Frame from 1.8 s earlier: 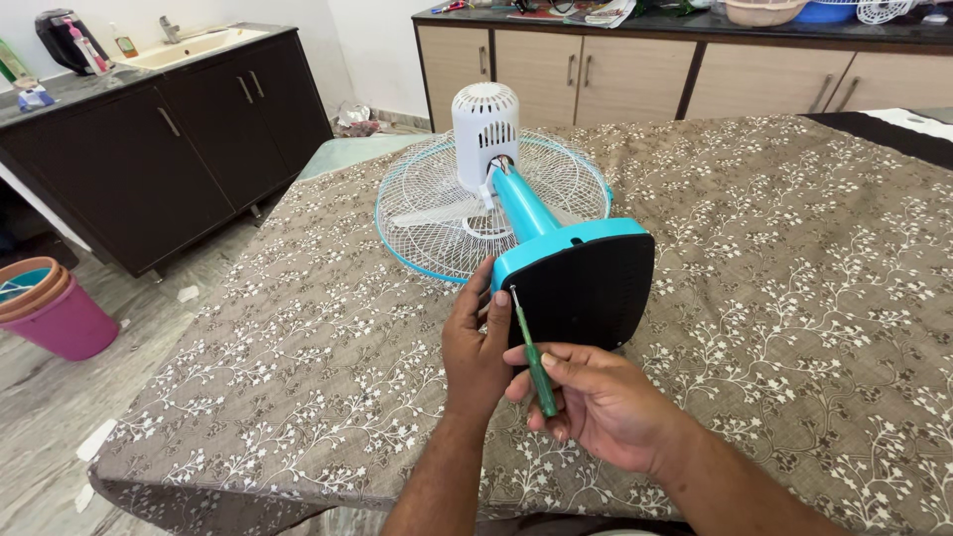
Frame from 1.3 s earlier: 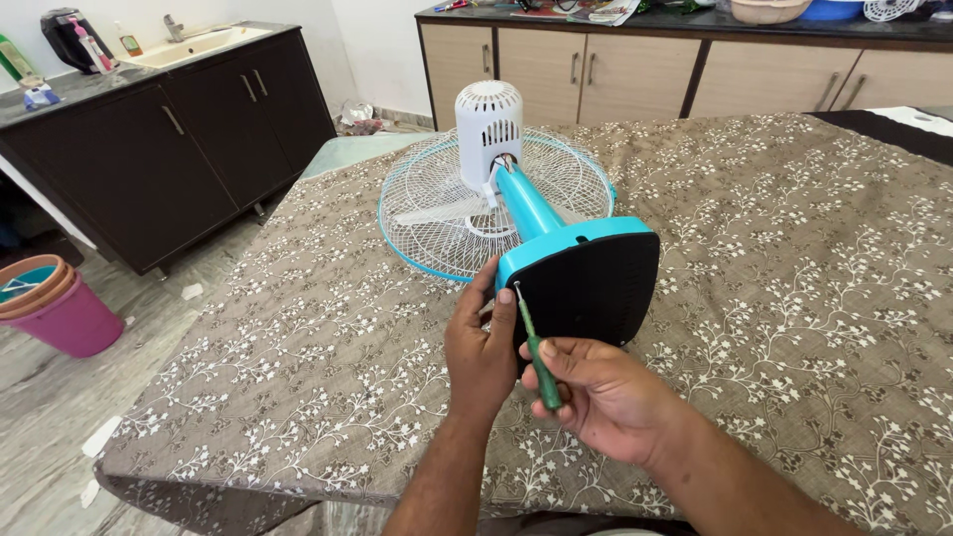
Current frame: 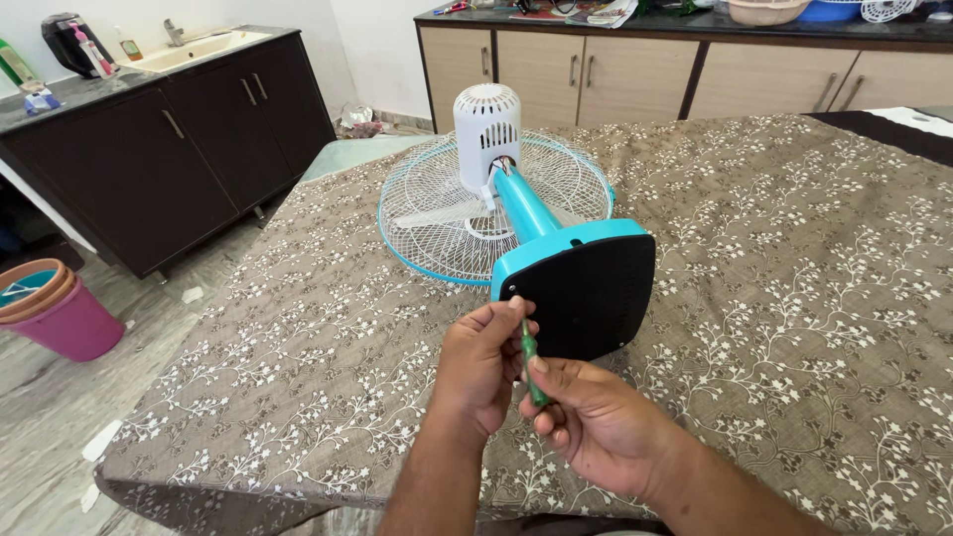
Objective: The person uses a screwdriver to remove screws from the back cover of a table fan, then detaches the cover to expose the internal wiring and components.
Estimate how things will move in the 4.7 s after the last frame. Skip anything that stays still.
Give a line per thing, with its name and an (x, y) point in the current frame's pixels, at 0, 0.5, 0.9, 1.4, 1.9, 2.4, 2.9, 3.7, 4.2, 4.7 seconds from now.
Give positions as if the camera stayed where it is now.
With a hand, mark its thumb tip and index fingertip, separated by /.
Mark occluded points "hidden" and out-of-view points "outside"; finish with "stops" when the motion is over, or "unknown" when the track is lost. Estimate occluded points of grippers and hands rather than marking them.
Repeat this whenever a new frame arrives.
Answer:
green screwdriver: (530, 354) (483, 387) (486, 393) (490, 395) (492, 398) (500, 389) (508, 380) (543, 354) stops
left hand: (516, 299)/(528, 307) (467, 313)/(482, 324) (489, 292)/(484, 264) (496, 300)/(500, 270) (498, 299)/(502, 270) (497, 303)/(496, 272) (466, 314)/(497, 335) (506, 296)/(495, 268) stops
right hand: (543, 363)/(534, 378) (530, 362)/(524, 370) (505, 308)/(524, 292) (509, 299)/(517, 291) (506, 298)/(521, 297) (523, 300)/(533, 283) (517, 399)/(513, 413) (555, 371)/(534, 377) (562, 364)/(534, 375) (566, 360)/(532, 370)

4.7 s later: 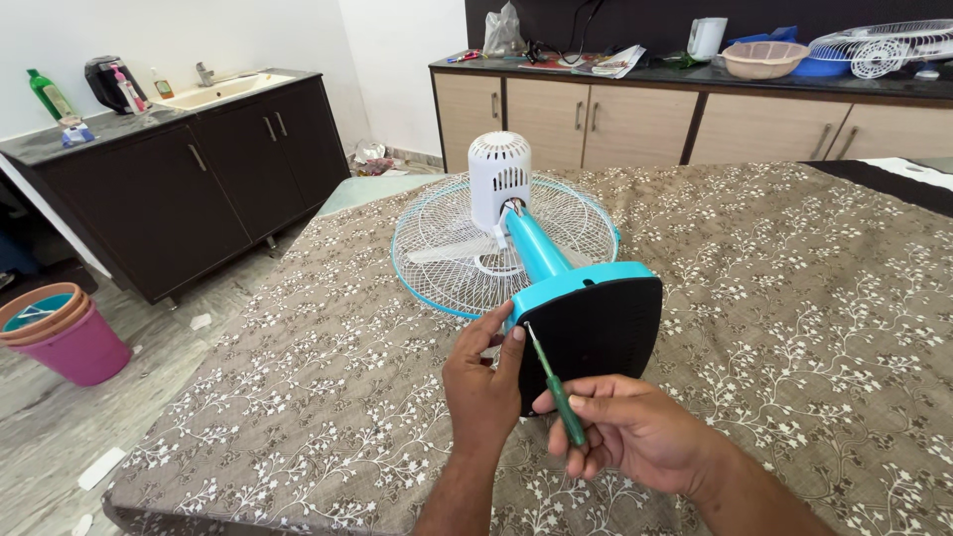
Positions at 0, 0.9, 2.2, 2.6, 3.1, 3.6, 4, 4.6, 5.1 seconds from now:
green screwdriver: (554, 387) (564, 362) (575, 366) (569, 361) (587, 348) (564, 361) (561, 365) (562, 386) (576, 365)
right hand: (577, 397)/(544, 407) (567, 369)/(569, 364) (561, 372)/(579, 357) (560, 376)/(578, 351) (598, 366)/(590, 373) (578, 376)/(565, 386) (572, 374)/(555, 386) (573, 377)/(548, 394) (564, 371)/(566, 367)

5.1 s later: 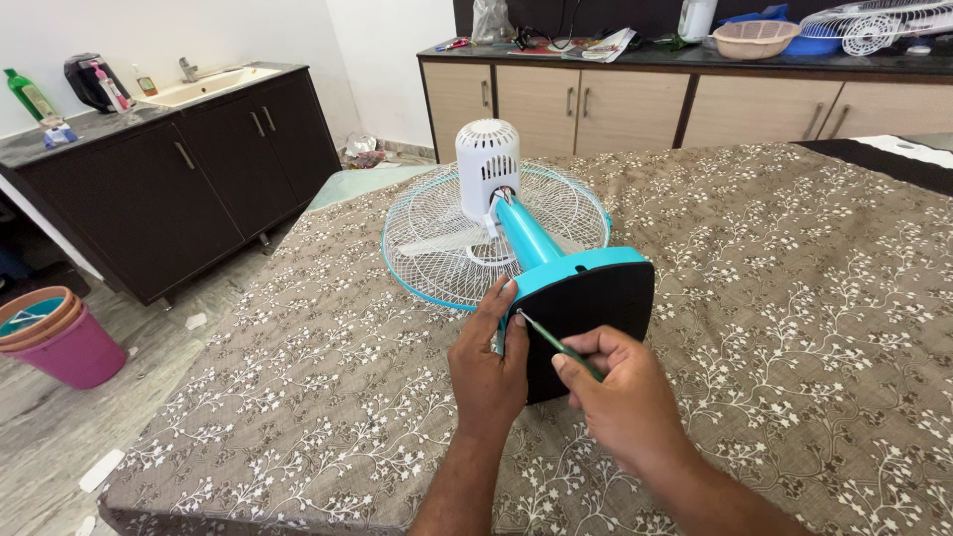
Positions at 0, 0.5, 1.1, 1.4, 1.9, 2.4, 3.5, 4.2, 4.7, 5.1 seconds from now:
green screwdriver: (567, 353) (557, 343) (557, 340) (556, 338) (552, 336) (558, 347) (556, 307) (557, 345) (548, 380) (549, 381)
right hand: (555, 359)/(558, 355) (558, 349)/(569, 343) (555, 347)/(574, 340) (556, 351)/(574, 345) (563, 342)/(573, 329) (543, 351)/(568, 334) (570, 308)/(571, 297) (573, 366)/(556, 360) (555, 382)/(530, 382) (555, 381)/(529, 381)

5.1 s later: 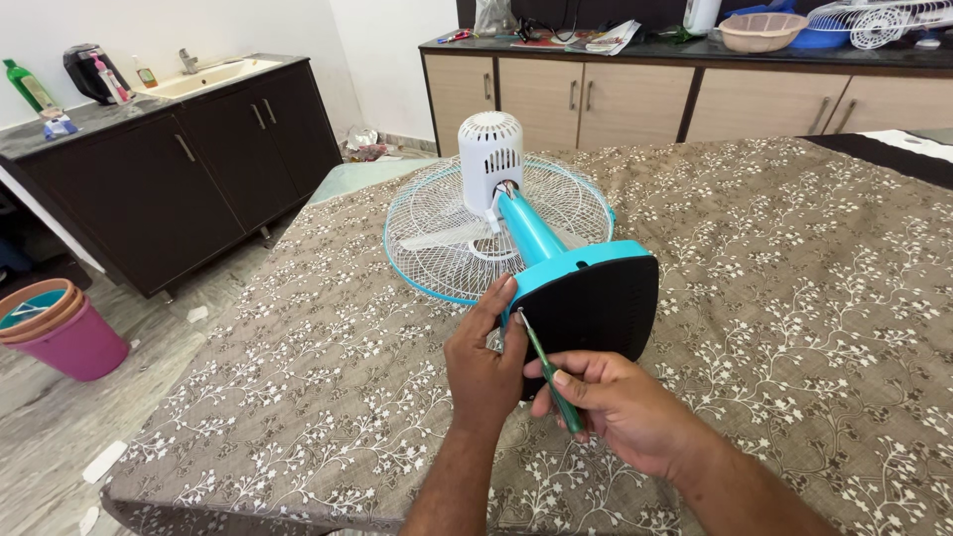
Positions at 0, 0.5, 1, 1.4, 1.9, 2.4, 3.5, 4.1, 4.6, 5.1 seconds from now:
green screwdriver: (551, 375) (550, 374) (558, 350) (559, 345) (565, 344) (564, 339) (567, 345) (574, 447) (569, 445) (566, 451)
left hand: (517, 317)/(512, 280) (517, 317)/(512, 280) (519, 315)/(514, 280) (521, 316)/(515, 280) (521, 316)/(516, 280) (521, 315)/(515, 281) (524, 334)/(497, 285) (532, 408)/(525, 393) (530, 403)/(522, 383) (528, 402)/(522, 383)
right hand: (556, 375)/(530, 374) (559, 375)/(532, 374) (555, 364)/(561, 355) (553, 354)/(575, 356) (548, 348)/(573, 336) (547, 345)/(573, 337) (579, 353)/(576, 364) (578, 439)/(563, 438) (576, 443)/(559, 442) (563, 445)/(556, 434)

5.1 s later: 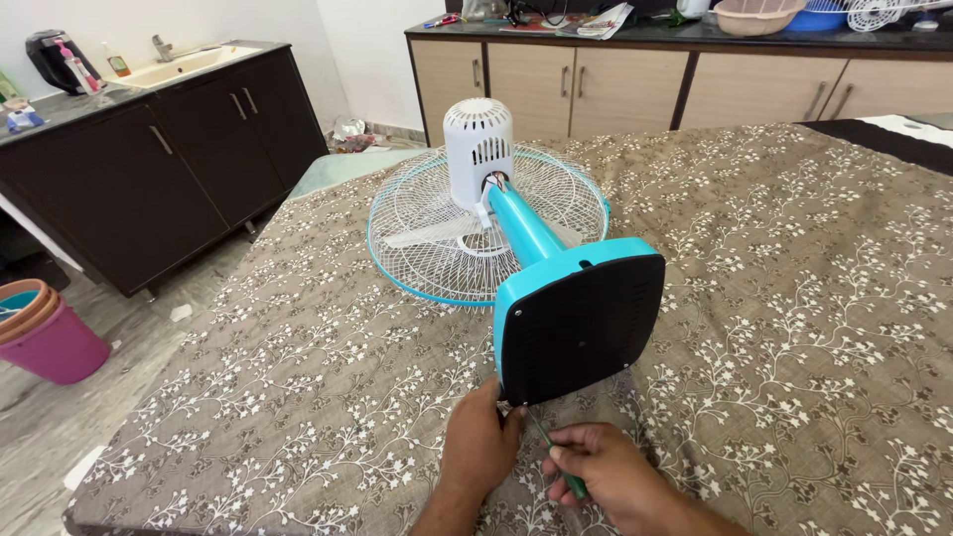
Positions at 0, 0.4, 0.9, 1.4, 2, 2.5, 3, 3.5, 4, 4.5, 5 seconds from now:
green screwdriver: (561, 459) (562, 438) (561, 439) (548, 431) (544, 427) (555, 463) stops

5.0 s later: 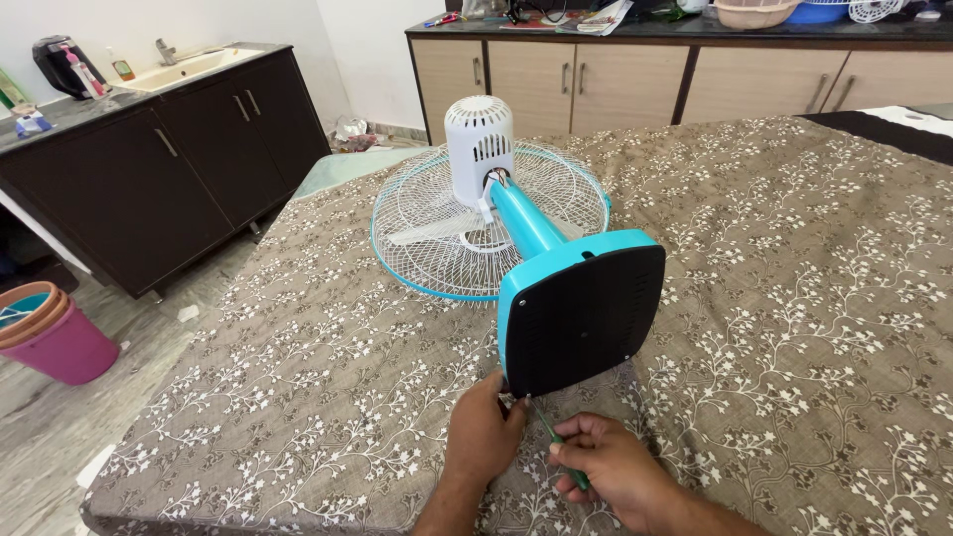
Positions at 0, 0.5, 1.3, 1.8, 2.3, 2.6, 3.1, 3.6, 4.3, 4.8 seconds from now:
green screwdriver: (561, 445) (558, 437) (554, 420) (554, 412) (553, 412) (555, 418) (548, 432) (551, 430) (562, 438) (564, 443)
right hand: (558, 449)/(556, 437) (558, 445)/(557, 437) (550, 428)/(558, 422) (560, 414)/(571, 424) (560, 422)/(571, 422) (554, 430)/(563, 413) (561, 443)/(545, 443) (563, 436)/(544, 437) (568, 423)/(547, 434) (568, 427)/(549, 437)

